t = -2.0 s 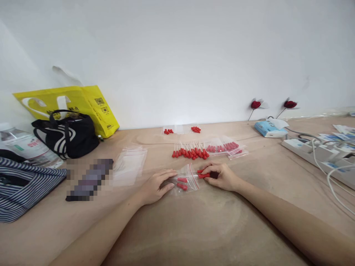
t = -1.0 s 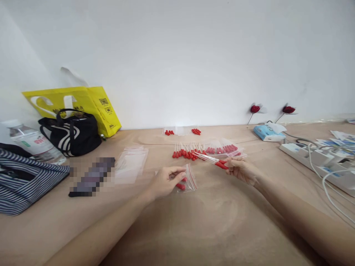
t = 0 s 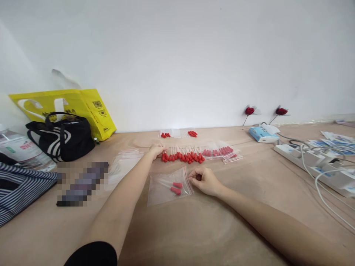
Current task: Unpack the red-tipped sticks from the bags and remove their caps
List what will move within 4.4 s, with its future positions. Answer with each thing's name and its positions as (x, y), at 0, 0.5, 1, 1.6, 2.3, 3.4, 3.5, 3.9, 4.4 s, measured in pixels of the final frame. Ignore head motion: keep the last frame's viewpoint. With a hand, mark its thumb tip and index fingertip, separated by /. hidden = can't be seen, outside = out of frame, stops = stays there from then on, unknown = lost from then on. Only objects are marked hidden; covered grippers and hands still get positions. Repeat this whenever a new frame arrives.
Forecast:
pair of red-tipped sticks: (170, 185) (170, 185) (170, 185) (175, 187) (191, 183) (185, 172) (180, 171) (166, 152) hidden
left hand: (168, 146)/(167, 147) (168, 148)/(164, 152) (169, 189)/(174, 178) (172, 188)/(175, 177) (171, 190)/(173, 178) (186, 169)/(187, 172) (183, 166)/(184, 169) (174, 148)/(170, 149) unknown
right hand: (191, 180)/(190, 183) (189, 182)/(188, 186) (186, 186)/(183, 187) (181, 192)/(178, 189) (196, 186)/(194, 180) (184, 179)/(185, 172) (177, 178)/(181, 170) (198, 176)/(202, 173) (203, 179)/(204, 175)

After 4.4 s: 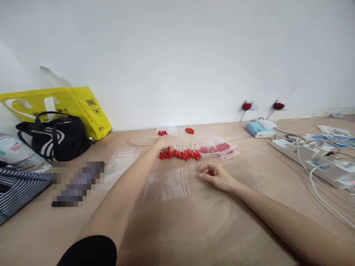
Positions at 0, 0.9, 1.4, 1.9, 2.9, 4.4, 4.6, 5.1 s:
clear zip bag: (166, 185) (167, 186) (168, 199) (150, 194) (113, 183) stops
clear zip bag: (209, 148) (209, 148) (209, 148) (209, 148) (207, 150) (172, 181) stops
right hand: (199, 176)/(201, 172) (197, 181)/(199, 180) (198, 182)/(199, 180) (198, 182)/(199, 180) (213, 154)/(211, 154) (191, 179)/(181, 180) (192, 175)/(184, 173) (188, 185)/(188, 182)

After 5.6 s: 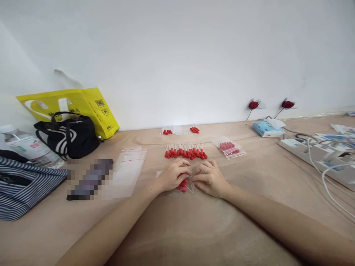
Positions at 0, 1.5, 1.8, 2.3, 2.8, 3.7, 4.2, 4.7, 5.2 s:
red-tipped stick: hidden (179, 173) (179, 173) (181, 173) (190, 171) (211, 147) (211, 150) (208, 152) (208, 152)
left hand: (187, 174)/(190, 177) (176, 191)/(180, 173) (176, 188)/(180, 173) (176, 187)/(180, 174) (175, 187)/(179, 174) (175, 188)/(178, 176) (175, 187)/(178, 175) (175, 188)/(178, 176) (176, 184)/(179, 175)
right hand: (195, 181)/(192, 182) (196, 181)/(194, 183) (189, 180)/(190, 181) (185, 184)/(185, 177) (192, 175)/(192, 175) (215, 151)/(211, 150) (210, 152)/(212, 150) (200, 172)/(200, 173) (187, 192)/(182, 183)

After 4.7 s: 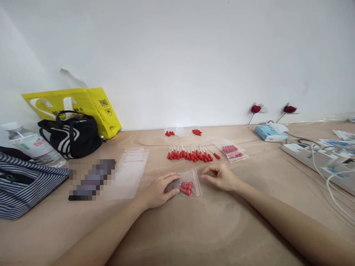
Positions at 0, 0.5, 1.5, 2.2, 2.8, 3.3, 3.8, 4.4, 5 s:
clear zip bag: (182, 184) (181, 183) (181, 184) (182, 183) (182, 183) (182, 183) (182, 183) (181, 183) (184, 196)
bunch of red-tipped sticks: (181, 187) (183, 185) (189, 180) (200, 175) (190, 164) (161, 153) (164, 153) (168, 152) (168, 152)
left hand: (178, 190)/(181, 178) (179, 186)/(182, 177) (179, 187)/(181, 176) (178, 188)/(181, 176) (186, 168)/(189, 169) (166, 150)/(166, 152) unknown
right hand: (203, 175)/(203, 176) (190, 194)/(185, 185) (193, 187)/(194, 185) (204, 176)/(206, 174) (197, 171)/(194, 169) (207, 175)/(203, 172) (206, 179)/(204, 180) (197, 177)/(202, 181) (196, 181)/(199, 182)

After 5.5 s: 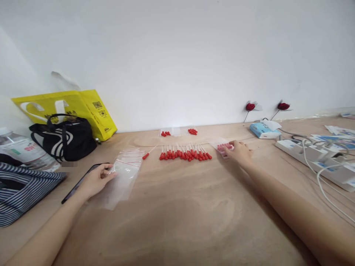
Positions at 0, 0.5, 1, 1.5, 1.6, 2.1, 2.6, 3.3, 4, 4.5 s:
red-tipped stick: (149, 153) (149, 153) (152, 149) (159, 156) stops
clear zip bag: (223, 147) (223, 147) (196, 172) (182, 182) (180, 181) (180, 180) (182, 183) stops
bunch of red-tipped sticks: hidden hidden (198, 169) (182, 177) (181, 177) (182, 177) (183, 179) (183, 179) (184, 179) hidden
left hand: (116, 171)/(113, 167) (140, 171)/(141, 167) (151, 154)/(153, 152) (160, 155)/(159, 155) (165, 161)/(165, 160) (187, 184)/(188, 174) (188, 176)/(193, 171) (189, 176)/(195, 173) (189, 177)/(195, 171) (190, 176)/(195, 176)
right hand: (224, 147)/(229, 146) (233, 143)/(233, 146) (208, 158)/(211, 163) (188, 169)/(191, 168) (189, 169)/(191, 164) (192, 175)/(195, 169) (192, 174)/(194, 168) (192, 174)/(194, 169) (191, 178)/(192, 170) (192, 178)/(191, 170)

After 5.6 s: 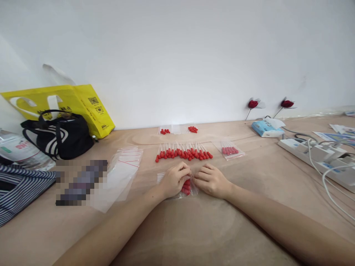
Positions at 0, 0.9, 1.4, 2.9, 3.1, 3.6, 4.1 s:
bunch of red-tipped sticks: hidden hidden (179, 178) (183, 180) (185, 179) (196, 176) (206, 176)
left hand: (188, 174)/(191, 179) (190, 178)/(189, 182) (175, 190)/(181, 175) (177, 187)/(180, 175) (177, 187)/(180, 175) stops
right hand: (196, 182)/(195, 185) (196, 179)/(199, 184) (197, 183)/(189, 184) (187, 180)/(189, 181) (192, 178)/(191, 179) (199, 184)/(195, 178) (208, 181)/(204, 175)

